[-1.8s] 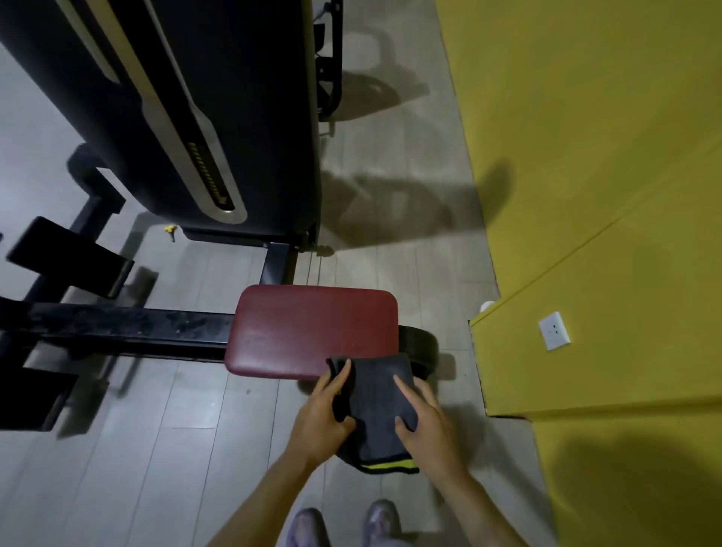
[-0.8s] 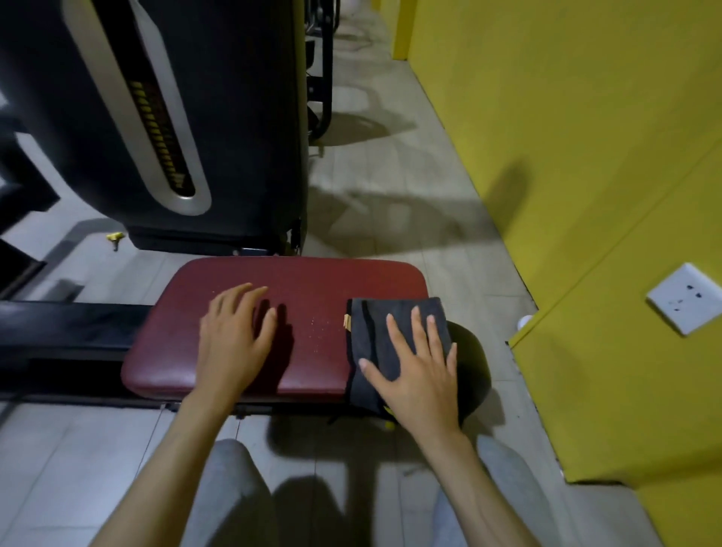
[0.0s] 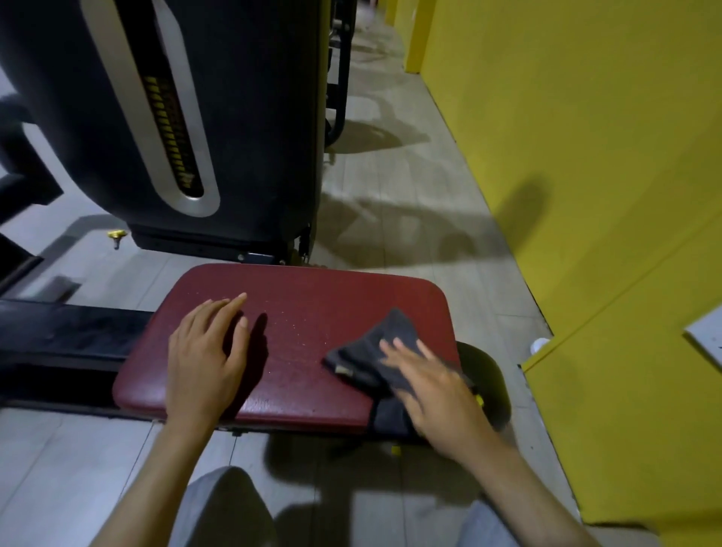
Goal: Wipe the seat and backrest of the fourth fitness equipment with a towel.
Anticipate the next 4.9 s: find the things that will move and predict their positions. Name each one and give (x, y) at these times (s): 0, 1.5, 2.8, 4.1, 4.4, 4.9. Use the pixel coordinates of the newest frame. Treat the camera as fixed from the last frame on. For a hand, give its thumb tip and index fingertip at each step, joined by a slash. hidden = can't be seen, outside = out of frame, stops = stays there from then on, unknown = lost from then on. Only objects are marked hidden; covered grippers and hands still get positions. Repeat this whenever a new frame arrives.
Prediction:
dark gray towel with yellow lining: (391, 370) (321, 356) (267, 276) (181, 276) (154, 318) (118, 367)
left hand: (241, 322)/(240, 298) (196, 324)/(197, 309) (144, 321)/(153, 309) outside/(2, 351) outside outside/(8, 376)
right hand: (399, 383)/(381, 355) (344, 370)/(306, 336) (281, 274)/(253, 259) (191, 269)/(175, 270) (144, 316)/(145, 315) (98, 387)/(103, 384)

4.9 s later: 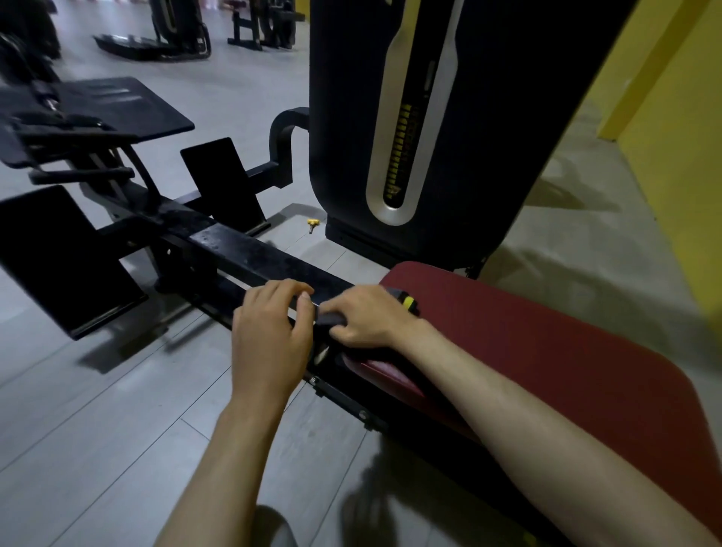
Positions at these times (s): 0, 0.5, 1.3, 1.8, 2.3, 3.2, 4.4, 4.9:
dark gray towel with yellow lining: (355, 319) (420, 398) (538, 457) (625, 510) (577, 487) outside (665, 366) (537, 306)
left hand: (302, 291)/(311, 292) (309, 300)/(318, 301) (404, 316)/(409, 303) (442, 327)/(436, 313) (444, 326)/(433, 315) (441, 327)/(431, 314) (444, 327)/(431, 313) (433, 326)/(423, 316)
right hand: (338, 329)/(341, 328) (408, 423)/(415, 432) (494, 464)/(501, 476) (590, 512)/(589, 520) (544, 486)/(542, 499) outside (665, 349)/(666, 363) (530, 291)/(533, 302)

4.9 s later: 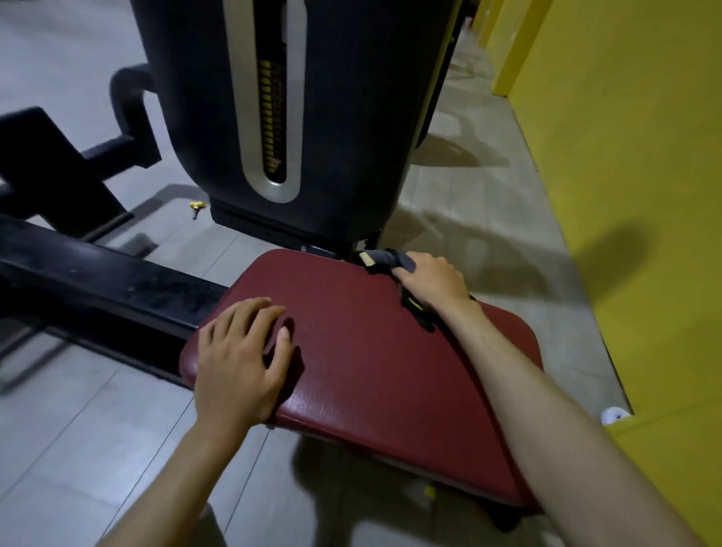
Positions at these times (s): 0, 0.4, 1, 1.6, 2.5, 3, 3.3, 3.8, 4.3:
dark gray towel with yellow lining: (406, 282) (389, 271) (245, 259) (256, 278) (348, 266) (308, 371) (367, 294) (398, 290) (394, 417)
left hand: (281, 331)/(278, 317) (286, 334)/(283, 312) (277, 326)/(270, 288) (115, 297)/(113, 271) (191, 290)/(199, 271) (246, 297)/(256, 282) (268, 308)/(278, 288) (284, 313)/(285, 296) (292, 317)/(288, 301)
right hand: (398, 268)/(402, 278) (376, 258)/(386, 269) (226, 259)/(238, 260) (294, 286)/(262, 263) (371, 281)/(351, 262) (363, 376)/(303, 360) (386, 317)/(359, 289) (422, 303)/(394, 280) (438, 439)/(384, 406)

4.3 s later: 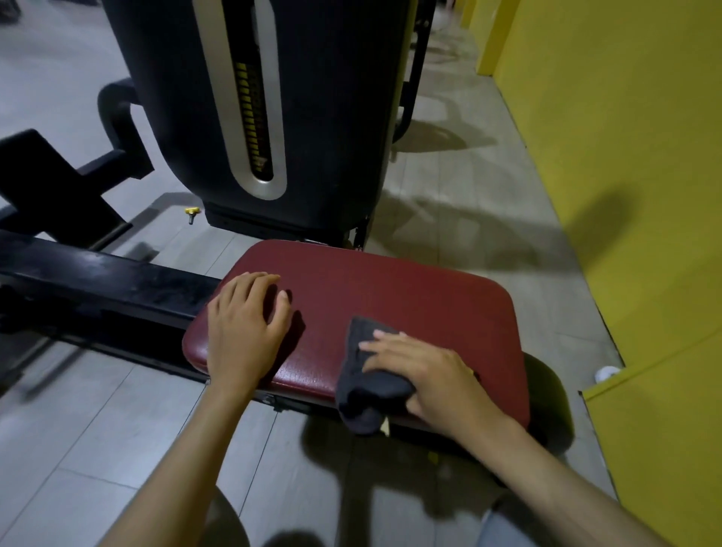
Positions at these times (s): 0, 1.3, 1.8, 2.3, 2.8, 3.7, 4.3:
dark gray towel with yellow lining: (378, 376) (472, 347) (479, 337) (452, 325) (414, 393) outside hidden
left hand: (280, 295)/(276, 283) (279, 294)/(276, 282) (281, 294)/(277, 284) (265, 291)/(265, 275) (163, 333)/(155, 295) unknown
right hand: (419, 393)/(368, 367) (482, 379)/(463, 338) (483, 363)/(469, 326) (462, 342)/(441, 316) (397, 405)/(389, 376) outside unknown

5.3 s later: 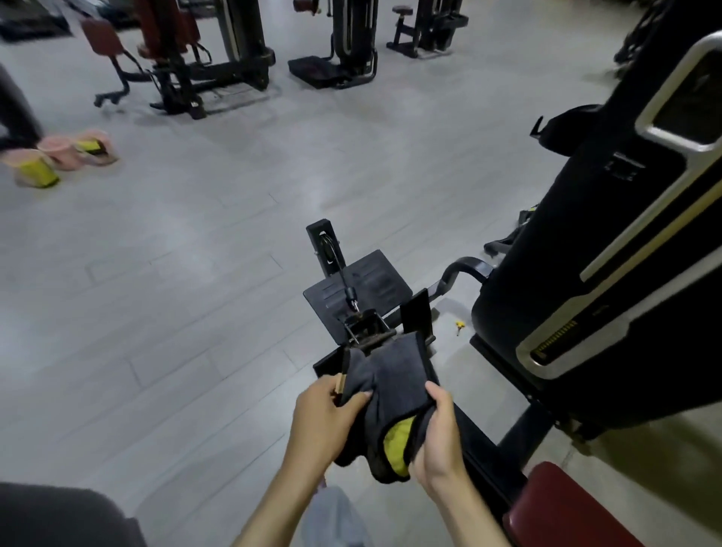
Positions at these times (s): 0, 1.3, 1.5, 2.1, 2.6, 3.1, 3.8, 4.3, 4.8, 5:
dark gray towel with yellow lining: (386, 401) (208, 133) (222, 122) (281, 93) (354, 85) (416, 72) (490, 60) (552, 74) (613, 87) (624, 91)
left hand: (367, 391)/(355, 406) (173, 118)/(180, 122) (196, 101)/(198, 105) (261, 76)/(266, 84) (343, 67)/(348, 76) (404, 63)/(418, 56) (495, 56)/(506, 53) (559, 74)/(561, 76) (618, 71)/(619, 76) (635, 77)/(636, 79)
right hand: (427, 386)/(394, 380) (252, 138)/(252, 125) (261, 135)/(265, 118) (319, 100)/(322, 93) (383, 98)/(383, 90) (428, 89)/(439, 76) (488, 68)/(507, 53) (542, 80)/(566, 65) (610, 94)/(612, 108) (621, 98)/(618, 107)

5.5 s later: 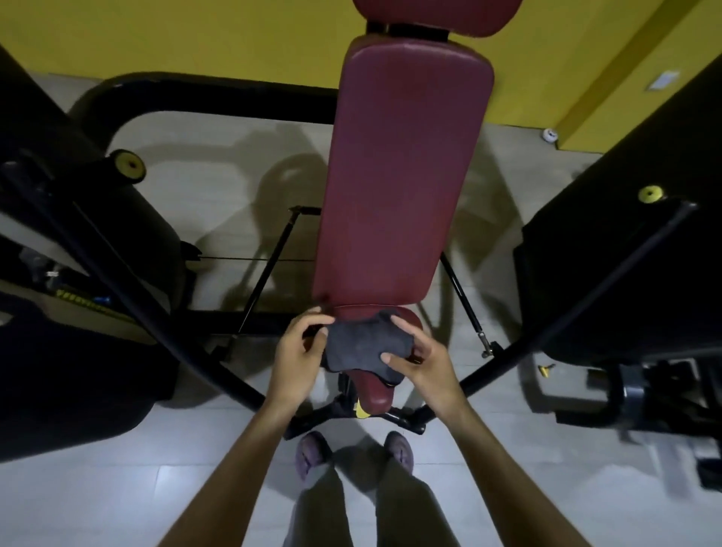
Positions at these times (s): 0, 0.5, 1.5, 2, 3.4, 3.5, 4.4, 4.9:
dark gray towel with yellow lining: (367, 345) (405, 348) (395, 348) (386, 355) (351, 355) (363, 364) (372, 345) (384, 388)
left hand: (325, 331)/(334, 322) (380, 343)/(376, 335) (334, 355)/(340, 340) (334, 359)/(339, 342) (294, 371)/(299, 354) (296, 370)/(300, 354) (321, 385)/(326, 369) (350, 383)/(358, 363)
right hand: (386, 360)/(393, 321) (418, 343)/(425, 340) (407, 360)/(392, 336) (392, 374)/(379, 346) (349, 371)/(335, 364) (359, 381)/(347, 375) (373, 354)/(361, 338) (391, 400)/(382, 378)

